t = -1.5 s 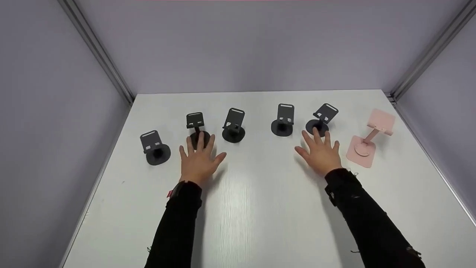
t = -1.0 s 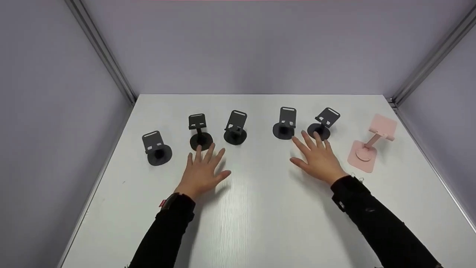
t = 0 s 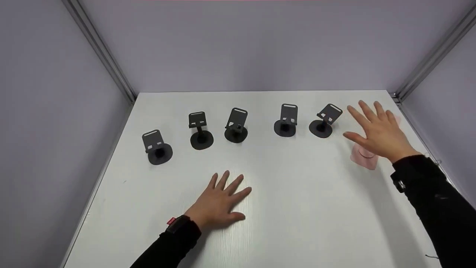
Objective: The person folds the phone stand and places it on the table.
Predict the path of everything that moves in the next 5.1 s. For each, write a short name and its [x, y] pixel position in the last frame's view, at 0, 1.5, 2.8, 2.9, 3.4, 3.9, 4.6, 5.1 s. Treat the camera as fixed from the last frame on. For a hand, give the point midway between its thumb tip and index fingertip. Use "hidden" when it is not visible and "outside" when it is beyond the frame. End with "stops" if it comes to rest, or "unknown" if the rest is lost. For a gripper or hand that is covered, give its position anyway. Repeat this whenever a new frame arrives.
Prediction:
pink phone stand: [367, 153] [376, 138] [373, 146] stops
right hand: [347, 121] [386, 137] [380, 129] [383, 123] [376, 127] [379, 129] [366, 143] [372, 143]

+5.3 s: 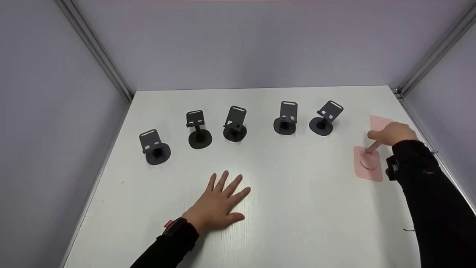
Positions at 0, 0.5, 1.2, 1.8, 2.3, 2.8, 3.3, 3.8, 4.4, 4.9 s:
pink phone stand: [373, 147] [375, 141] [370, 126] [336, 129] [307, 136] [289, 144] [283, 143] [277, 145] [273, 153] [271, 161]
right hand: [374, 141] [375, 135] [380, 121] [346, 123] [316, 131] [297, 138] [289, 140] [283, 143] [283, 127] [284, 131]

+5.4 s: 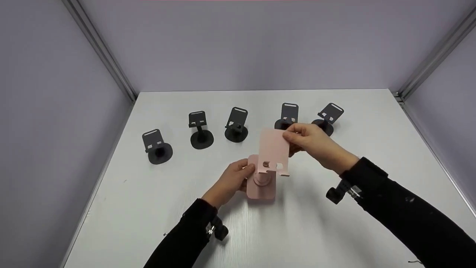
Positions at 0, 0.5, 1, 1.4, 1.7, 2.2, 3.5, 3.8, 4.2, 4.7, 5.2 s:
pink phone stand: [269, 163] [268, 163] [269, 164] [268, 166] [267, 167] [266, 170] [267, 174] [267, 172] [262, 165] [253, 161] [250, 159]
left hand: [256, 166] [255, 166] [256, 167] [255, 166] [254, 165] [251, 164] [255, 164] [256, 162] [251, 158] [242, 154] [240, 151]
right hand: [282, 139] [284, 139] [283, 142] [280, 148] [279, 153] [277, 160] [275, 172] stops

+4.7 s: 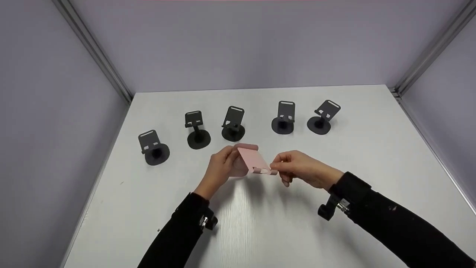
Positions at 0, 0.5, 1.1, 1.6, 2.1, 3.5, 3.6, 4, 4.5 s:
right hand: [271, 170] [272, 170] [272, 169] [269, 169] [266, 174] [265, 181] stops

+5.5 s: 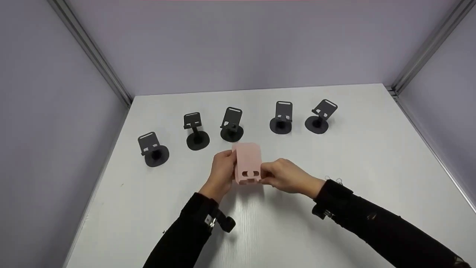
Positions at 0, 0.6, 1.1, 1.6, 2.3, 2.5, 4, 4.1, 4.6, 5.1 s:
pink phone stand: [248, 164] [250, 167] [257, 173] [260, 176] [278, 182] [283, 186] [294, 189] stops
left hand: [239, 153] [241, 156] [249, 161] [253, 164] [254, 172] [247, 173] [211, 174] [211, 174] [209, 174] [210, 181]
right hand: [261, 182] [267, 169] [269, 169] [268, 174] [284, 178] [289, 180] [305, 184] [305, 184] [308, 178] [320, 155]

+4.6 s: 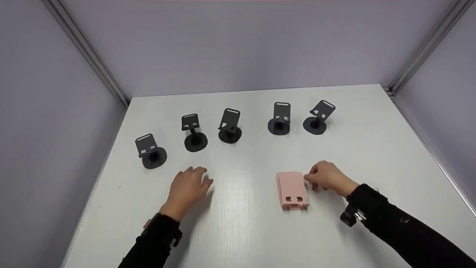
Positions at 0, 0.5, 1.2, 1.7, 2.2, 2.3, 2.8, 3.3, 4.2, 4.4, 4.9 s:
black phone stand with round base: [319, 118] [319, 118] [319, 118] [319, 118] [318, 118] [318, 118] [318, 128] [319, 131] [316, 130] [315, 128] [305, 127]
right hand: [306, 180] [318, 156] [325, 130] [324, 127] [321, 126] [321, 127] [324, 131] [324, 133] [324, 136] [323, 135] [314, 134]

